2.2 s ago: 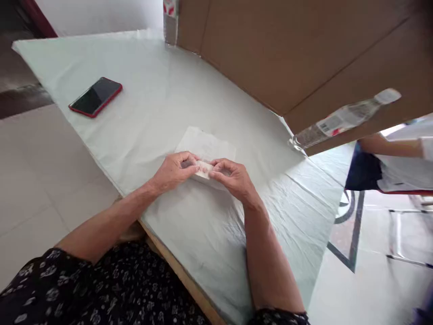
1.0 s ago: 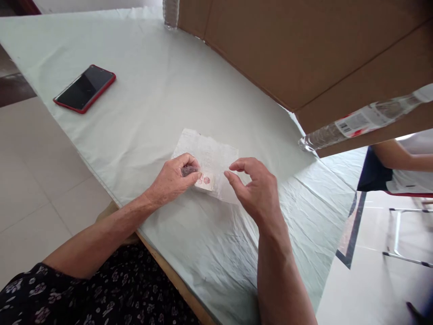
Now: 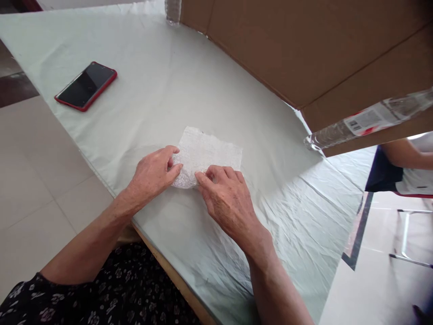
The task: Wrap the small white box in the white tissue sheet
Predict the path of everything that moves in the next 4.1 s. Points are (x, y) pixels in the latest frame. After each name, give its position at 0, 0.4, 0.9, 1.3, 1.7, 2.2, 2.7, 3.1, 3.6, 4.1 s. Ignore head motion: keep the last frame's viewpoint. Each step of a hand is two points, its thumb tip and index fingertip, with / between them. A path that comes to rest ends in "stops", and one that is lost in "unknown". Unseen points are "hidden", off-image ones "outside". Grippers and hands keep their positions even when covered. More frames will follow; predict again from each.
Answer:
white tissue sheet: (206, 160) (205, 160) (211, 161) (214, 161) (215, 161) (217, 163) (218, 163) (220, 164) (223, 172) (223, 168)
left hand: (178, 164)/(179, 154) (175, 174)/(168, 163) (187, 171)/(183, 168) (198, 168)/(188, 170) (201, 166)/(193, 171) (207, 167)/(202, 172) (206, 169)/(205, 174) (200, 178)/(208, 180) (206, 179)/(210, 181) (208, 179)/(208, 180)
right hand: (207, 184)/(198, 180) (205, 183)/(199, 181) (203, 183)/(198, 183) (204, 182)/(199, 182) (202, 186)/(203, 187) (208, 188)/(200, 188) (211, 189)/(200, 189) (219, 189)/(204, 192) (244, 188)/(246, 183) (229, 179)/(244, 161)

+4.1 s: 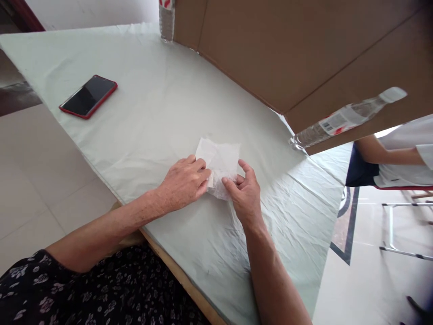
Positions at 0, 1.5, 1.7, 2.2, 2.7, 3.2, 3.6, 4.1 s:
white tissue sheet: (218, 167) (209, 164) (208, 163) (208, 162) (210, 163) (209, 163) (208, 159) (209, 159)
left hand: (205, 177)/(204, 178) (203, 179)/(203, 175) (202, 178)/(207, 169) (202, 179)/(213, 169) (201, 178)/(210, 172) (203, 178)/(212, 172) (203, 178)/(213, 170) (203, 178)/(209, 169)
right hand: (224, 176)/(237, 160) (218, 177)/(222, 154) (220, 168)/(224, 149) (212, 162)/(211, 146) (216, 156)/(223, 146) (207, 149)/(211, 144) (207, 147)/(208, 149) (208, 141)/(207, 142)

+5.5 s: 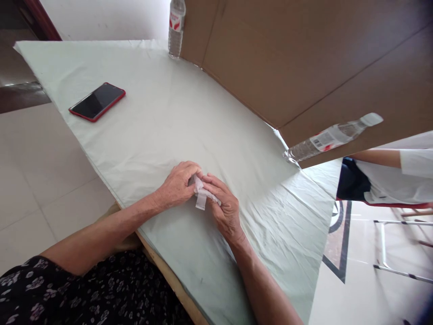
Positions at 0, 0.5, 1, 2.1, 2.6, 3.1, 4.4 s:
white tissue sheet: (204, 192) (199, 188) (198, 180) (197, 173) (196, 174) (195, 175) (193, 177)
left hand: (198, 182)/(200, 180) (188, 185)/(202, 176) (195, 170)/(187, 178) (194, 176)/(195, 156) (193, 175)/(195, 156) (194, 176)/(195, 156) (194, 167)/(199, 171)
right hand: (206, 193)/(197, 184) (207, 194)/(196, 182) (198, 184)/(198, 166) (199, 175)/(206, 159) (197, 175)/(205, 160) (206, 170)/(208, 157) (201, 174)/(194, 170)

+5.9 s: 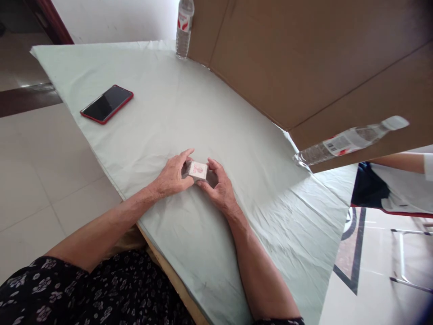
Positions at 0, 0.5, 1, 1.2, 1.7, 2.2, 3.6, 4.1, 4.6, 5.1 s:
small white box with red logo: (198, 171) (198, 175) (199, 179) (203, 184) (206, 185) (206, 180) hidden (208, 187) (212, 175) (212, 175)
white tissue sheet: (198, 171) (197, 175) (198, 178) (202, 183) (207, 182) (207, 174) (210, 171) (214, 171) (214, 160) (217, 162)
left hand: (190, 178)/(195, 150) (189, 182)/(197, 155) (191, 186)/(207, 156) (197, 190)/(209, 159) (202, 194)/(208, 158) (203, 188)/(206, 154) (204, 184)/(207, 160) (202, 178)/(198, 171) (179, 162)/(181, 161) (209, 185)/(218, 168)
right hand: (197, 181)/(206, 158) (198, 186)/(204, 163) (205, 177)/(200, 177) (214, 172)/(208, 173) (231, 162)/(224, 160) (217, 165)/(215, 173) (209, 170)/(215, 169) (225, 164)/(223, 169) (243, 161)/(244, 159) (229, 163)/(226, 160)

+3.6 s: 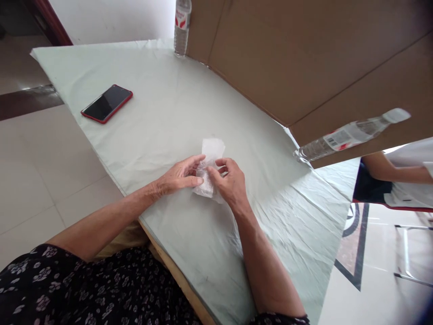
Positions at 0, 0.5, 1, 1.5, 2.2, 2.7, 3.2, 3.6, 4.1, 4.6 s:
small white box with red logo: hidden (209, 183) (212, 171) (212, 171) (212, 171) (209, 172) (251, 166) stops
white tissue sheet: (210, 168) (214, 168) (214, 157) (217, 159) (211, 172) (204, 169) (204, 172) (202, 171) (196, 166) (195, 168)
left hand: (204, 181)/(207, 157) (202, 175)/(198, 168) (179, 159)/(181, 158) (209, 181)/(218, 164) (192, 151)/(178, 172) (183, 185)/(181, 175) (180, 181)/(179, 174) (178, 165)/(178, 152) (175, 162)/(181, 154) (189, 185)/(195, 158)
right hand: (209, 167)/(215, 166) (225, 161)/(223, 165) (242, 157)/(244, 156) (229, 160)/(226, 157) (220, 195)/(219, 204) (211, 179)/(212, 160) (250, 168)/(258, 157) (210, 176)/(211, 162) (200, 183)/(203, 166) (247, 169)/(257, 160)

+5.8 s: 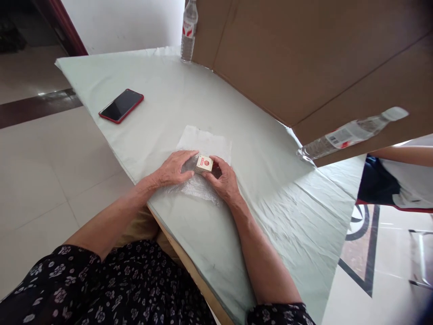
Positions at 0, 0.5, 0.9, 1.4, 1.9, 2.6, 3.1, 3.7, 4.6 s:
white tissue sheet: (202, 163) (202, 163) (202, 163) (204, 162) (206, 150) (206, 150) (206, 154) (207, 159) (204, 155)
left hand: (192, 173)/(200, 153) (190, 171)/(200, 155) (193, 169)/(200, 155) (194, 171)/(201, 154) (201, 172)/(200, 163) (205, 163)/(200, 166) (204, 163)/(201, 167) (203, 164)/(199, 166) (183, 162)/(184, 154)
right hand: (202, 172)/(207, 158) (202, 172)/(206, 157) (203, 172)/(207, 156) (205, 198)/(201, 191) (213, 165)/(214, 169) (211, 164)/(212, 168) (211, 165)/(212, 169) (225, 160)/(226, 160) (198, 174)/(195, 166)

